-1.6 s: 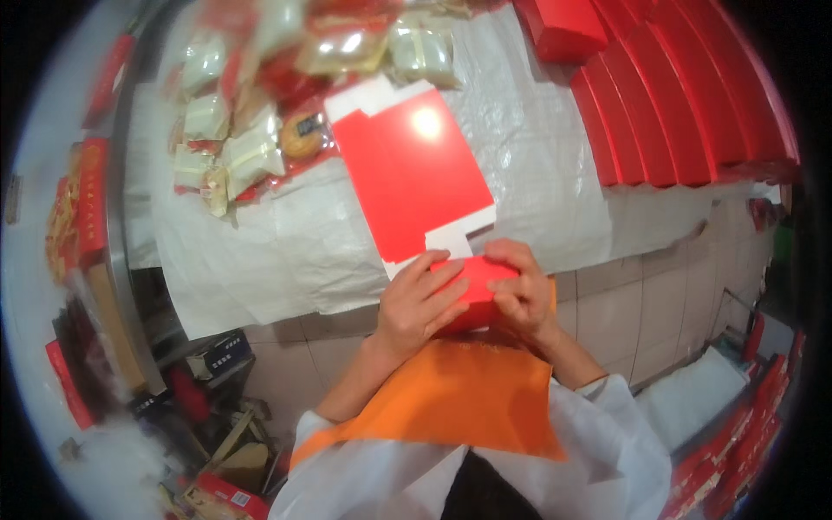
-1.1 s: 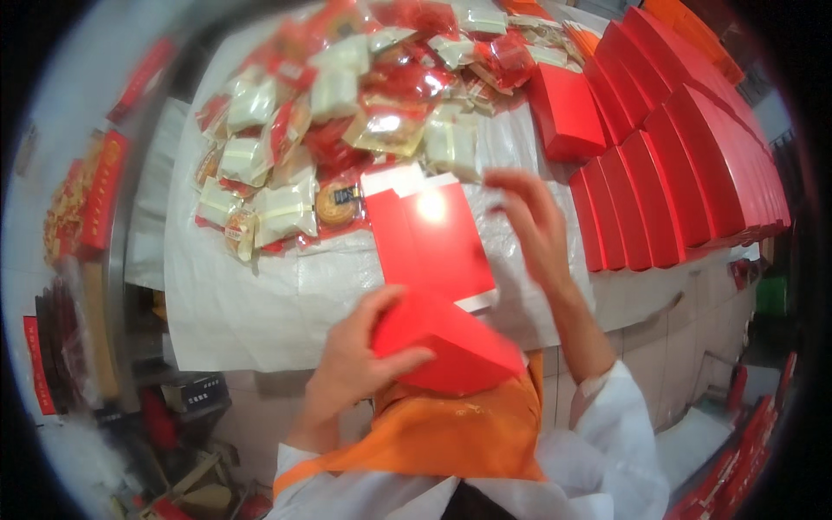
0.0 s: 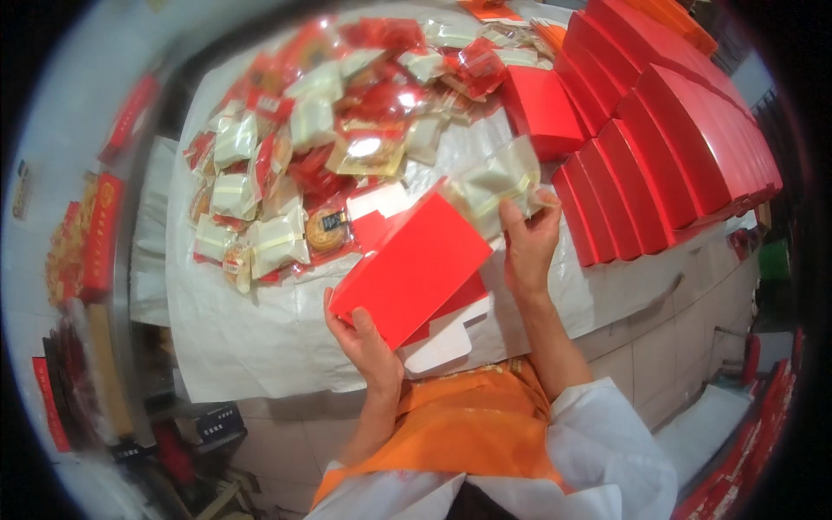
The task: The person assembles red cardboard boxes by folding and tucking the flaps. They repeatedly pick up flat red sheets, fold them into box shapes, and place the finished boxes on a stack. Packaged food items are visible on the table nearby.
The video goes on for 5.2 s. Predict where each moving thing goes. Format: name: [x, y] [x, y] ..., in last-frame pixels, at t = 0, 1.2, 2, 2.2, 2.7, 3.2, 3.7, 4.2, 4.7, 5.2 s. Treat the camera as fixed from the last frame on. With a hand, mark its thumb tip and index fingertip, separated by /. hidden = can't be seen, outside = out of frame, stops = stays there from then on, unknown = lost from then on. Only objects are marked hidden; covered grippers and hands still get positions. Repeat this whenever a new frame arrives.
red cardboard box: [411, 268] [473, 388] [466, 383] [466, 382] [464, 383] [467, 384] [464, 388] [423, 387] [383, 305] [543, 91]
left hand: [354, 309]/[335, 291] [434, 342]/[449, 336] [440, 370]/[419, 354] [452, 370]/[435, 352] [442, 358]/[444, 344] [444, 366]/[448, 357] [455, 365]/[455, 357] [430, 384]/[412, 352] [320, 291]/[305, 274] [336, 263]/[332, 258]
right hand: [506, 202]/[529, 189] [495, 362]/[489, 350] [490, 359]/[507, 334] [490, 356]/[503, 332] [494, 346]/[487, 340] [497, 358]/[486, 355] [497, 358]/[479, 356] [451, 346]/[422, 314] [457, 330]/[444, 275] [551, 113]/[540, 108]

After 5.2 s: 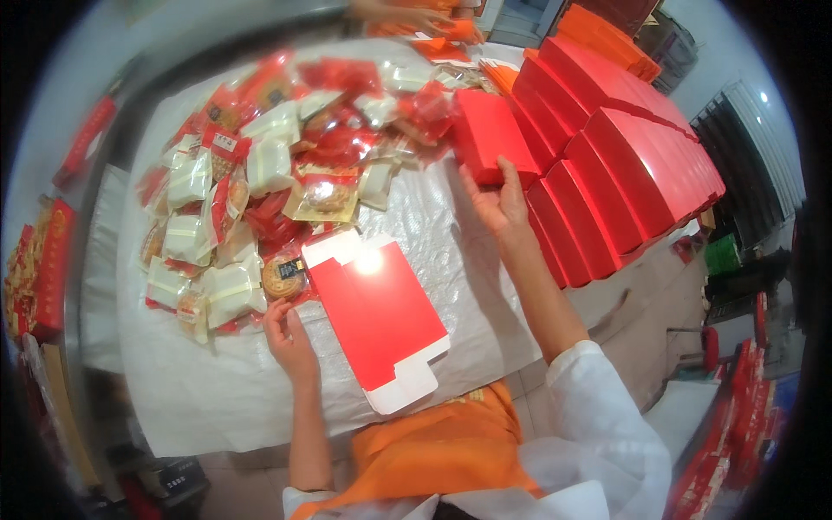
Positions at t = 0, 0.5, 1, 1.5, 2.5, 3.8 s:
left hand: [294, 311]/[289, 306] [296, 314]/[294, 308] [320, 322]/[311, 311] [365, 325]/[332, 307] [339, 328]/[328, 312] [355, 304]/[326, 285]
right hand: [502, 157]/[490, 152] [523, 181]/[499, 178] [390, 335]/[386, 293] [385, 345]/[375, 305] stops

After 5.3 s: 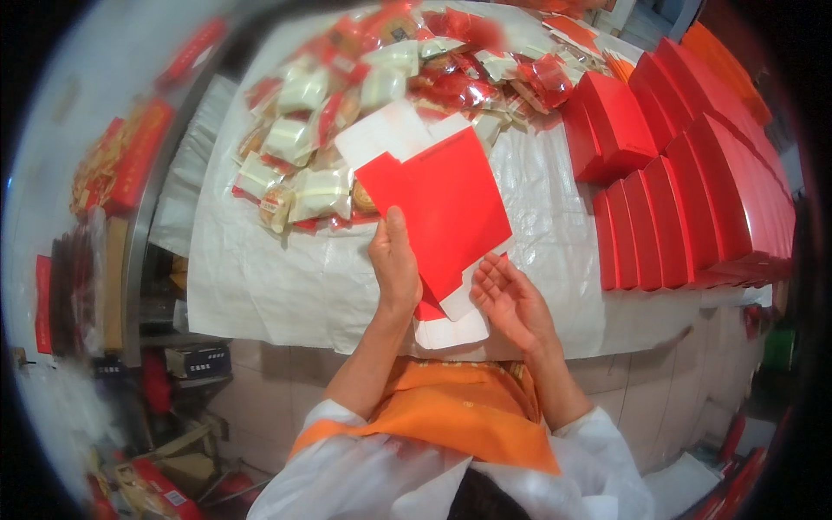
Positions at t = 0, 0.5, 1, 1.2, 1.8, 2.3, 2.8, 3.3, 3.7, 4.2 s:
red cardboard box: [435, 212] [468, 234] [445, 228] [446, 242] [472, 243] [447, 271] [488, 353] [476, 355] [481, 353] [482, 352]
left hand: [391, 209]/[414, 205] [428, 221]/[438, 218] [455, 250]/[431, 227] [438, 265]/[421, 246] [454, 333]/[448, 302] [442, 286]/[437, 268] [476, 371]/[448, 314] [460, 362]/[452, 319] [466, 351]/[465, 328] [470, 336]/[476, 318]
right hand: [509, 265]/[491, 258] [506, 251]/[470, 240] [448, 287]/[444, 267] [469, 374]/[447, 351] [548, 226]/[560, 196] [478, 346]/[490, 306] [516, 336]/[520, 301] [507, 342]/[527, 303] [497, 340]/[505, 307] [505, 333]/[501, 320]

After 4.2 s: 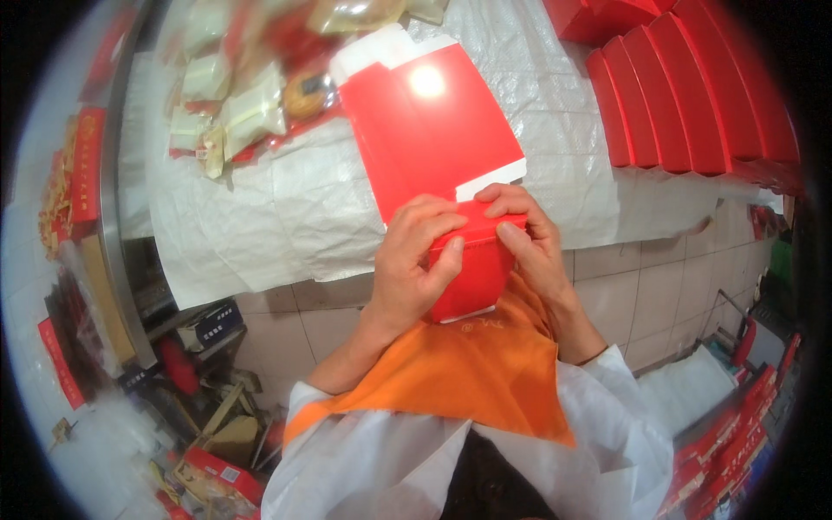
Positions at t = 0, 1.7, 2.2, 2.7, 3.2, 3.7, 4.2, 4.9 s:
red cardboard box: [473, 260] [353, 147] [405, 129] [407, 130] [471, 280] [466, 287] [483, 289] [483, 294]
cream wrapped pastry packet: [426, 9] outside [550, 58] hidden hidden hidden hidden hidden
left hand: [455, 241]/[458, 217] [279, 183]/[275, 175] [320, 162]/[309, 149] [377, 182]/[320, 150] [434, 262]/[396, 212] [438, 255]/[429, 242] [460, 251]/[446, 232] [456, 256]/[461, 244]
right hand: [499, 230]/[491, 214] outside [559, 80]/[553, 82] [520, 107]/[513, 71] [507, 253]/[493, 230] [493, 244]/[490, 235] [508, 239]/[514, 218] [511, 241]/[506, 240]

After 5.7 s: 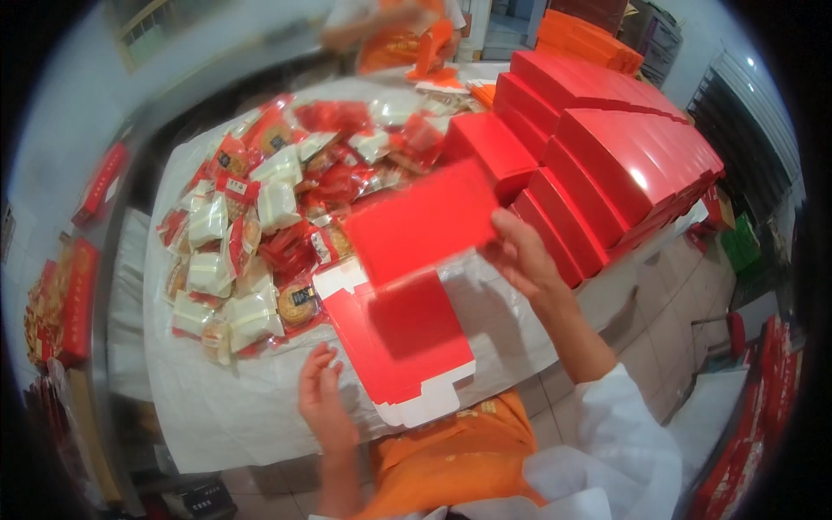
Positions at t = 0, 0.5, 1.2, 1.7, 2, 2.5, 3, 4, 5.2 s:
red cardboard box: [422, 224] [498, 129] [498, 129] [498, 129] [498, 129] [498, 129] [498, 129] [498, 129] hidden
red cardboard box: [403, 335] [402, 336] [384, 325] [403, 330] [433, 334] [384, 334] [441, 417] [434, 408] [431, 409]
left hand: [327, 369]/[328, 356] [382, 370]/[369, 353] [339, 339]/[344, 323] [351, 359]/[358, 337] [376, 351]/[385, 333] [395, 361]/[381, 352] [441, 423]/[396, 389] [428, 410]/[416, 398] [444, 417]/[421, 402]
right hand: [497, 212]/[485, 204] [454, 278]/[464, 249] [464, 313]/[462, 282] [473, 346]/[452, 333] [467, 376]/[450, 356] [457, 425]/[444, 429] [456, 380]/[444, 364] [453, 397]/[454, 384] [453, 404]/[452, 399]

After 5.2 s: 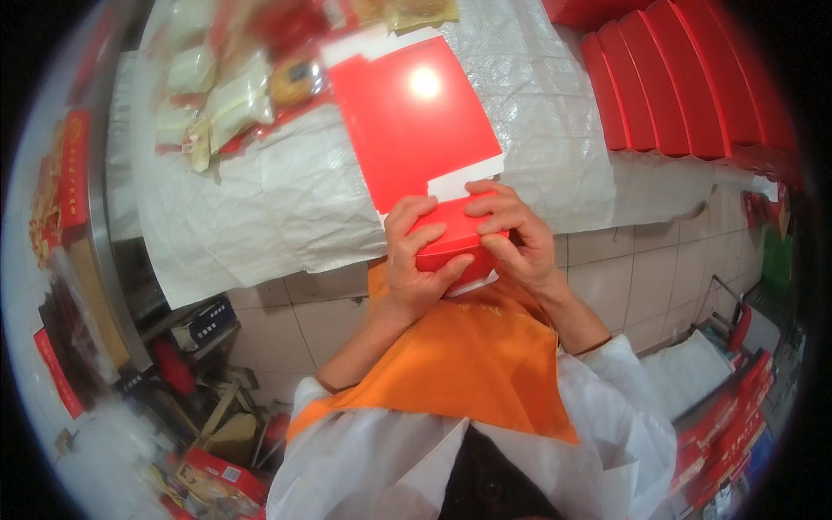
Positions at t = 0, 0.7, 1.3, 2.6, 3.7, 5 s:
red cardboard box: [454, 243] [457, 240] [459, 234] [461, 249] [457, 251] [372, 160]
left hand: [467, 255]/[442, 227] [463, 247]/[445, 232] [458, 229]/[436, 210] [438, 235]/[459, 215] [442, 247]/[458, 225] [313, 172]/[288, 151]
right hand: [482, 240]/[484, 233] [483, 244]/[479, 231] [485, 236]/[490, 183] [452, 236]/[446, 184] [465, 235]/[453, 187] [431, 19]/outside

